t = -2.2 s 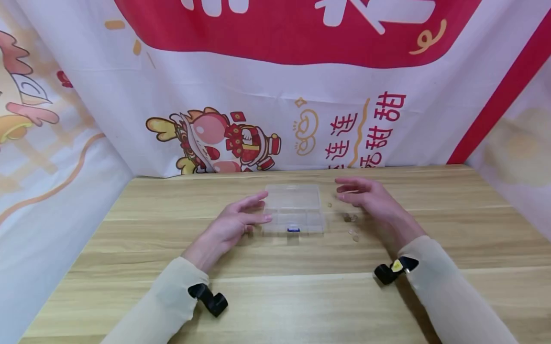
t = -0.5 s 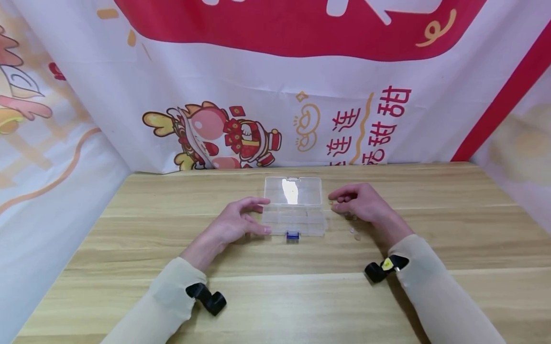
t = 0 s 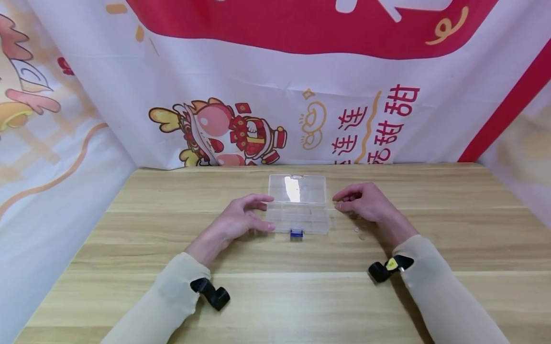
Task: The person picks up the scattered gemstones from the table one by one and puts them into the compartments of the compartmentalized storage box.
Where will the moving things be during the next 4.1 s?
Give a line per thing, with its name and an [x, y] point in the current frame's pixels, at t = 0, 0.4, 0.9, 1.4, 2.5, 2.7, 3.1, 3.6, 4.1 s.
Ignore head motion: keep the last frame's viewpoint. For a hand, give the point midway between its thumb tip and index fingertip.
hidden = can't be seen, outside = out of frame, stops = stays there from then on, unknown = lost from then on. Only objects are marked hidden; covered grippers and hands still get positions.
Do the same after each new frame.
small pale yellow gemstone: [335, 202] [336, 201] [337, 198] [340, 197] [331, 195] [326, 197] [321, 202] [319, 206] [318, 206]
right hand: [331, 203] [331, 201] [334, 198] [337, 196] [327, 195] [323, 196] [320, 204] [317, 208] [317, 207]

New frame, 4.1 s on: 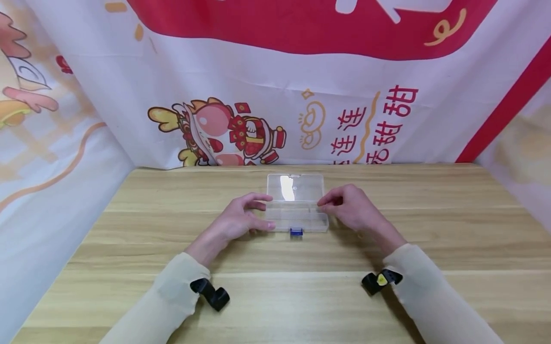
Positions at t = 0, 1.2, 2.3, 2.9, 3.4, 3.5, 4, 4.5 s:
right hand: [316, 207] [315, 208] [314, 207] [329, 196] [343, 199] [345, 201] [346, 209] [345, 213]

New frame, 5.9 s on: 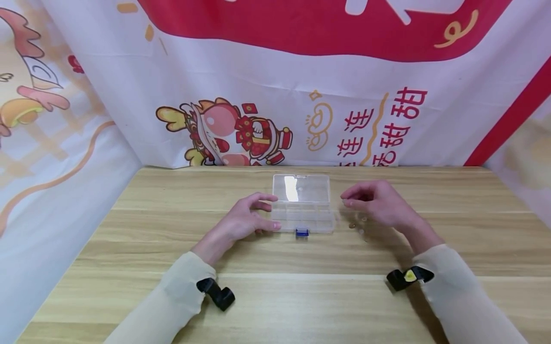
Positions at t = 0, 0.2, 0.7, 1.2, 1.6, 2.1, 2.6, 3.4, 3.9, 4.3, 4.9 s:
small translucent gray gemstone: [343, 200] [339, 202] [326, 203] [319, 208] [318, 208] [315, 206] [314, 206] [310, 207] stops
right hand: [339, 201] [336, 202] [325, 203] [318, 206] [317, 205] [314, 205] [311, 206] [308, 207] stops

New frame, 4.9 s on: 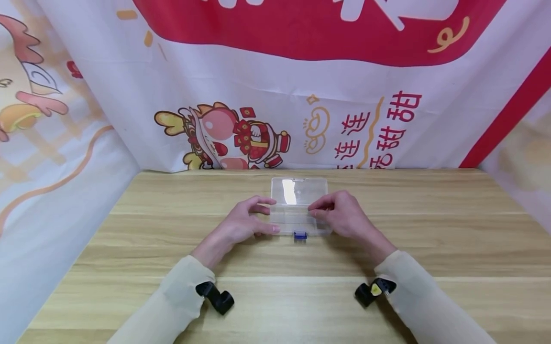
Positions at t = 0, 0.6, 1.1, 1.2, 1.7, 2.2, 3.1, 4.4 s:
right hand: [307, 212] [307, 213] [307, 213] [307, 213] [307, 211] [320, 202] [352, 207] [358, 218]

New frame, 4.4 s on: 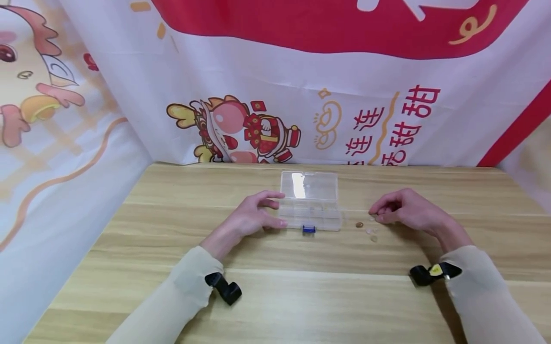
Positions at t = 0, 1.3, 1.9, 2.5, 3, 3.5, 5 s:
small clear gemstone: [372, 215] [364, 201] [361, 196] [356, 196] [349, 196] [341, 196] hidden
right hand: [368, 216] [361, 202] [356, 197] [353, 196] [347, 196] [338, 197] [341, 198]

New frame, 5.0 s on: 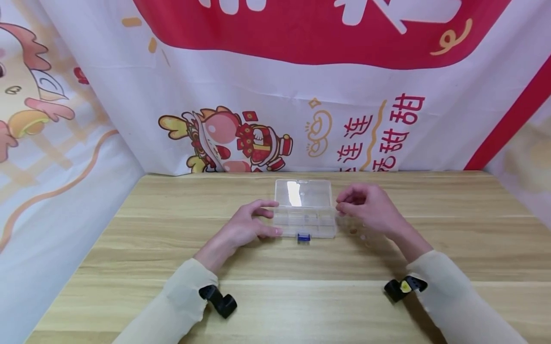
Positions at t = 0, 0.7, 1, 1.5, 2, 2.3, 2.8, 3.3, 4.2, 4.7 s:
small clear gemstone: hidden [362, 224] [362, 224] [362, 223] [347, 204] [340, 203] [332, 203] [322, 204] [304, 206] [301, 208]
right hand: [334, 204] [357, 222] [359, 226] [358, 222] [343, 205] [336, 203] [327, 203] [318, 204] [301, 206] [299, 209]

